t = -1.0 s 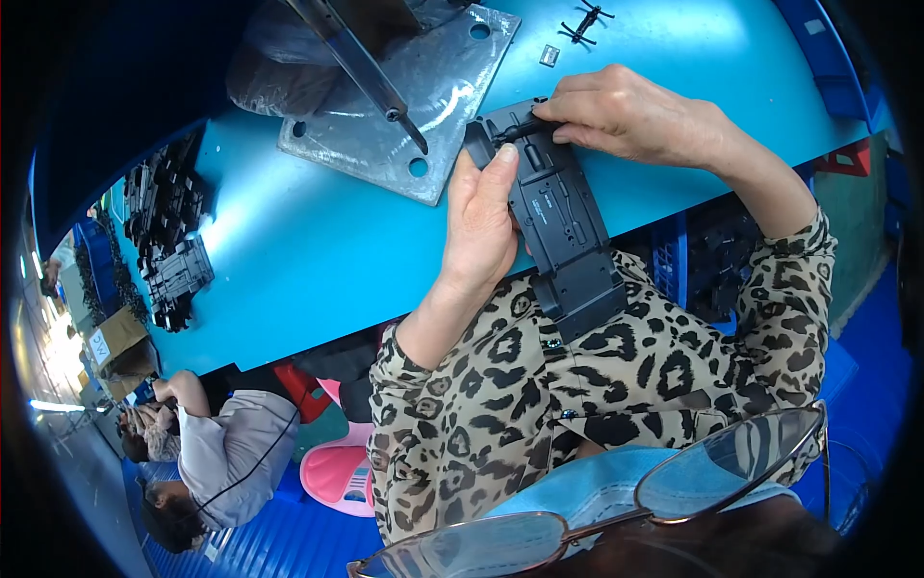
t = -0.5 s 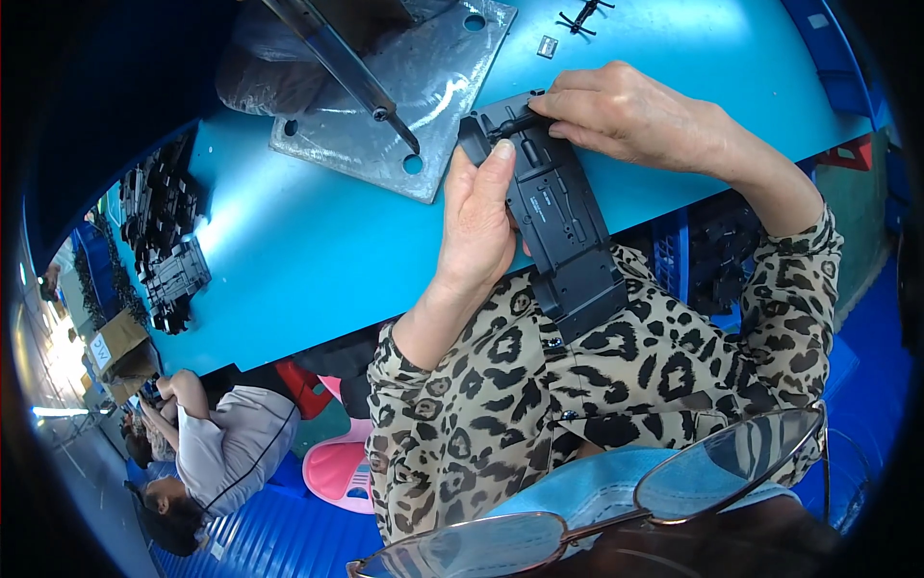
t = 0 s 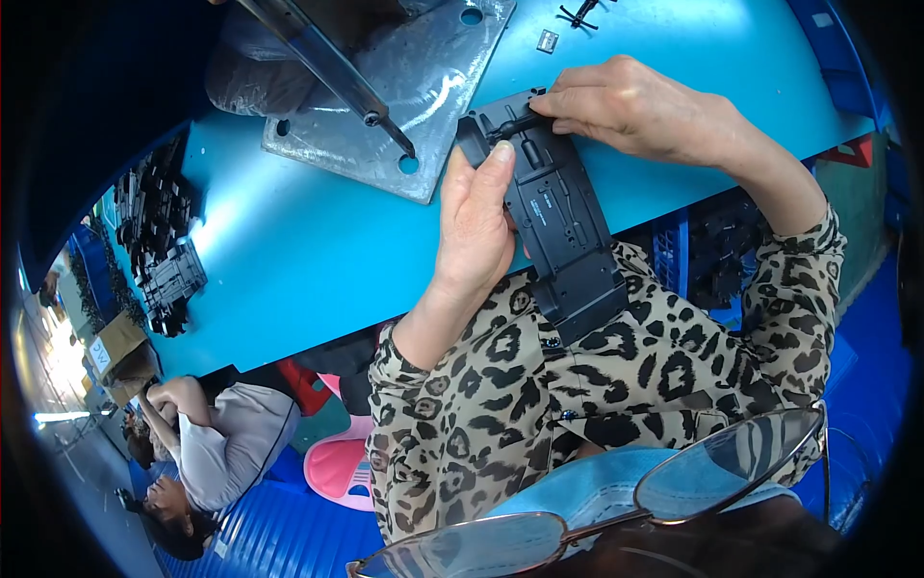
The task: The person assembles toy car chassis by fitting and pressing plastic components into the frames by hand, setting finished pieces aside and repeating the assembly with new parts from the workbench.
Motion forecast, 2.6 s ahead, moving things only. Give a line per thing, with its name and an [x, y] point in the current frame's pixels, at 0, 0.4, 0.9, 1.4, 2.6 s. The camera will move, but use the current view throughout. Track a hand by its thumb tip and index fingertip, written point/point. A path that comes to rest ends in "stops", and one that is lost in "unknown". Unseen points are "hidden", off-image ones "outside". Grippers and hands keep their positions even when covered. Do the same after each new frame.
black plastic toy car chassis: [549, 214] [550, 214] [604, 194] [564, 195] [484, 287]
left hand: [505, 148]/[523, 128] [502, 142]/[521, 120] [579, 143]/[551, 96] [466, 155]/[461, 144] [350, 214]/[355, 198]
right hand: [570, 128]/[550, 109] [568, 134]/[541, 109] [554, 140]/[546, 103] [549, 93]/[531, 134] [474, 129]/[481, 162]

